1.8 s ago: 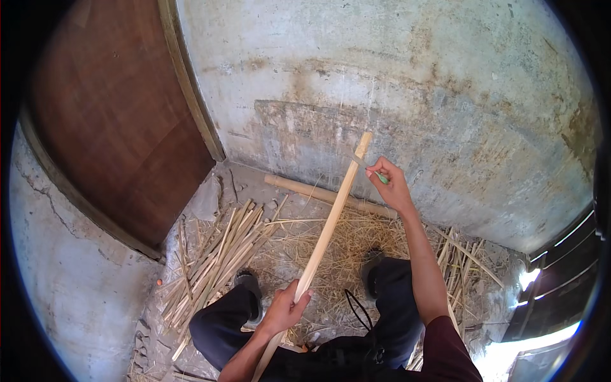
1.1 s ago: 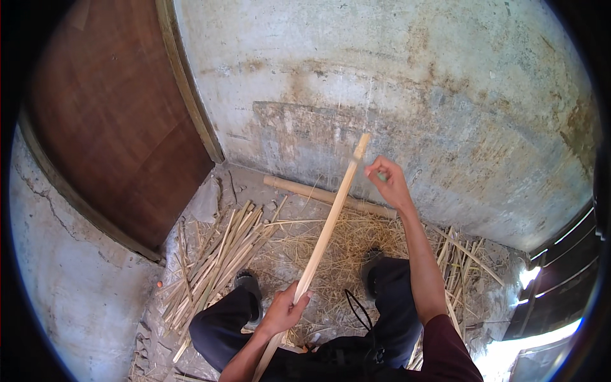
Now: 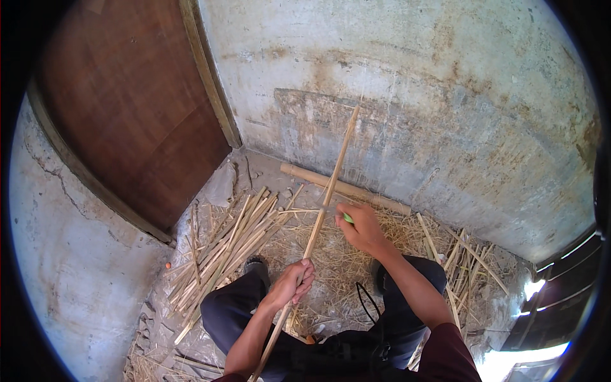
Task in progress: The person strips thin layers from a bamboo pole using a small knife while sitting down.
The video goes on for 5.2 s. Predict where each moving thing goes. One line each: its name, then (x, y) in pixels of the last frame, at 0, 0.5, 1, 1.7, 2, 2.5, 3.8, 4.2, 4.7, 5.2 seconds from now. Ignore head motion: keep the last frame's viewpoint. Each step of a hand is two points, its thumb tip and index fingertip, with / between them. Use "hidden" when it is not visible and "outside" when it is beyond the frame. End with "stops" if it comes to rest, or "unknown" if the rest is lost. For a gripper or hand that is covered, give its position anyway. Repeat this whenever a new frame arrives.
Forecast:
long bamboo strip: (311, 244) (308, 245) (308, 250) (302, 246) (302, 245) (302, 246) (315, 243) (326, 244) (337, 246) (323, 246)
small green-handled knife: (338, 214) (334, 215) (330, 220) (312, 223) (314, 233) (323, 212) (349, 181) (373, 174) (394, 154) (380, 163)
left hand: (308, 259)/(304, 277) (305, 260)/(304, 276) (307, 261)/(306, 275) (302, 259)/(302, 273) (301, 258)/(301, 273) (300, 259)/(300, 275) (308, 266)/(305, 279) (318, 276)/(314, 279) (323, 282)/(320, 284) (318, 273)/(311, 274)
right hand: (342, 219)/(343, 219) (337, 220)/(341, 223) (335, 234)/(334, 231) (322, 229)/(327, 219) (319, 243)/(326, 237) (326, 220)/(333, 219) (349, 194)/(355, 197) (371, 172)/(376, 177) (395, 156)/(400, 162) (389, 163)/(389, 173)

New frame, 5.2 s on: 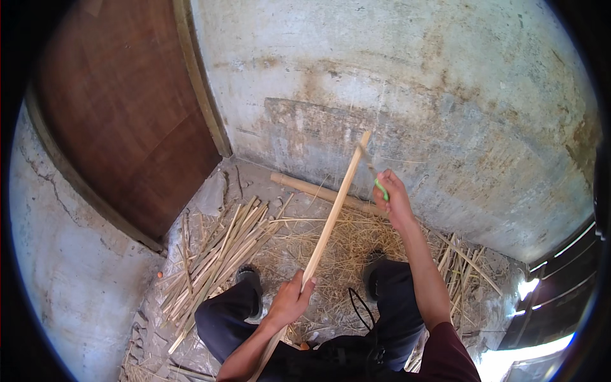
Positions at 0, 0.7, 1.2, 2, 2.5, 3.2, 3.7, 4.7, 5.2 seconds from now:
long bamboo strip: (317, 254) (301, 248) (307, 247) (305, 247) (308, 249) stops
small green-handled knife: (373, 172) (309, 241) (332, 225) (320, 229) (317, 234) (319, 230) (338, 213) (312, 247) (314, 248)
left hand: (313, 280)/(306, 281) (298, 272)/(298, 273) (304, 275)/(302, 279) (305, 275)/(295, 274) (305, 277)/(295, 277) (306, 278)/(295, 276) (305, 280)/(294, 278) (308, 277)/(305, 277) (306, 277)/(305, 284)
right hand: (382, 172)/(381, 181) (315, 254)/(324, 251) (331, 231)/(337, 231) (319, 240)/(328, 239) (324, 238)/(329, 236) (326, 234)/(335, 235) (344, 215)/(348, 215) (320, 251)/(324, 249) (322, 249)/(329, 249)

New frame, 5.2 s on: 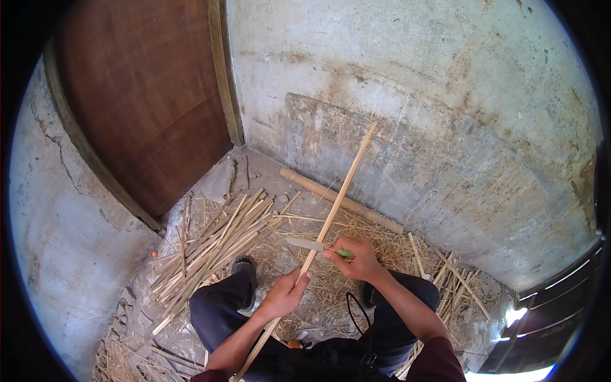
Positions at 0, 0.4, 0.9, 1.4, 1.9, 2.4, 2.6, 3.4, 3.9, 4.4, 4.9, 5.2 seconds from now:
long bamboo strip: (313, 252) (312, 251) (312, 252) (310, 251) (317, 237) (310, 234) (303, 235) (298, 233) (301, 233) (299, 234) (303, 239) (307, 240)
small green-handled knife: (321, 247) (319, 244) (321, 245) (326, 235) (334, 216) (322, 227) (313, 233) (323, 208) (317, 225) (314, 230) (324, 220) (326, 222)
left hand: (308, 275)/(306, 283) (308, 274)/(306, 279) (309, 274)/(307, 277) (310, 274)/(304, 274) (323, 255)/(312, 252) (315, 250)/(318, 251) (306, 252)/(309, 249) (299, 259)/(298, 255) (300, 261)/(299, 255) (298, 261)/(298, 256) (301, 263)/(300, 257) (304, 265)/(301, 262)
right hand: (328, 250)/(335, 250) (325, 250)/(332, 251) (330, 246)/(334, 247) (329, 242)/(335, 235) (340, 228)/(342, 212) (329, 240)/(330, 229) (320, 246)/(321, 238) (323, 225)/(324, 222) (322, 234)/(325, 231) (319, 241)/(320, 237) (323, 232)/(325, 232) (329, 228)/(332, 227)

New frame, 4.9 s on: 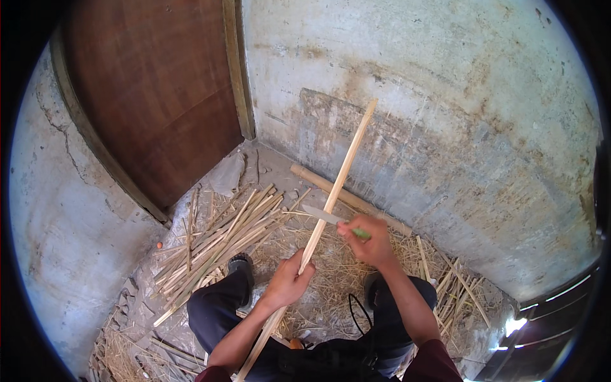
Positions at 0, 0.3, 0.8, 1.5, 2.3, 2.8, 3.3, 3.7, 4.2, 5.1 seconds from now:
long bamboo strip: (314, 240) (318, 241) (323, 244) (320, 245) (326, 246) (328, 249) (335, 250) (345, 255) (325, 255) (315, 249)
small green-handled knife: (337, 222) (340, 224) (349, 219) (343, 220) (361, 209) (355, 218) (384, 195) (411, 171) (351, 223) (336, 233)
left hand: (311, 264)/(311, 259) (314, 267)/(311, 264) (317, 273)/(314, 269) (315, 273)/(312, 268) (317, 279)/(314, 273) (318, 285)/(312, 278) (318, 289)/(311, 284) (320, 299)/(312, 290) (321, 286)/(309, 278) (305, 265)/(306, 273)
right hand: (336, 235)/(338, 234) (342, 231)/(345, 229) (351, 227)/(353, 225) (343, 232)/(346, 231) (362, 218)/(364, 217) (365, 219)/(366, 218) (386, 201)/(386, 202) (409, 180)/(409, 181) (358, 231)/(359, 227) (341, 244)/(341, 241)

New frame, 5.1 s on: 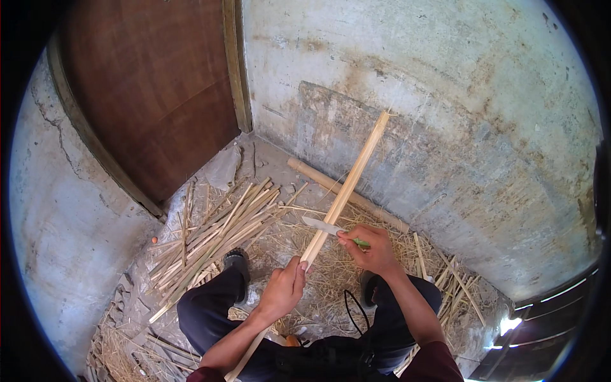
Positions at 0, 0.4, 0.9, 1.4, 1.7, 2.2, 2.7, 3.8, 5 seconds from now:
small green-handled knife: (337, 231) (340, 231) (382, 203) (345, 232) (347, 229) (349, 228) (347, 229) (343, 231) (345, 224)
left hand: (304, 263)/(305, 271) (306, 268)/(303, 270) (311, 273)/(307, 276) (309, 270)/(308, 276) (311, 269)/(308, 275) (311, 270)/(308, 274) stops
right hand: (342, 242)/(342, 239) (346, 239)/(344, 236) (386, 205)/(384, 204) (351, 241)/(351, 237) (353, 237)/(351, 235) (356, 236)/(356, 233) (351, 238)/(352, 236) (345, 238)/(345, 237) (349, 235)/(351, 233)

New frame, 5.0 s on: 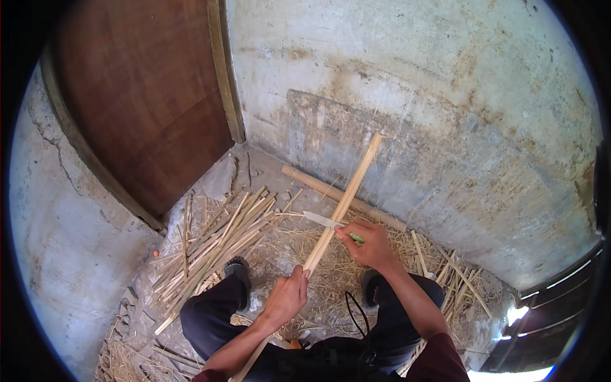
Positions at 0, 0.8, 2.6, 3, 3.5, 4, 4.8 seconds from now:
small green-handled knife: (334, 225) (338, 224) (336, 222) (335, 226) (327, 243) (350, 214) (363, 194)
right hand: (339, 236)/(341, 234) (345, 233)/(345, 230) (332, 248)/(331, 245) (342, 234)/(342, 233) (339, 246)/(341, 245) (354, 223)/(354, 221) (364, 210)/(362, 207)

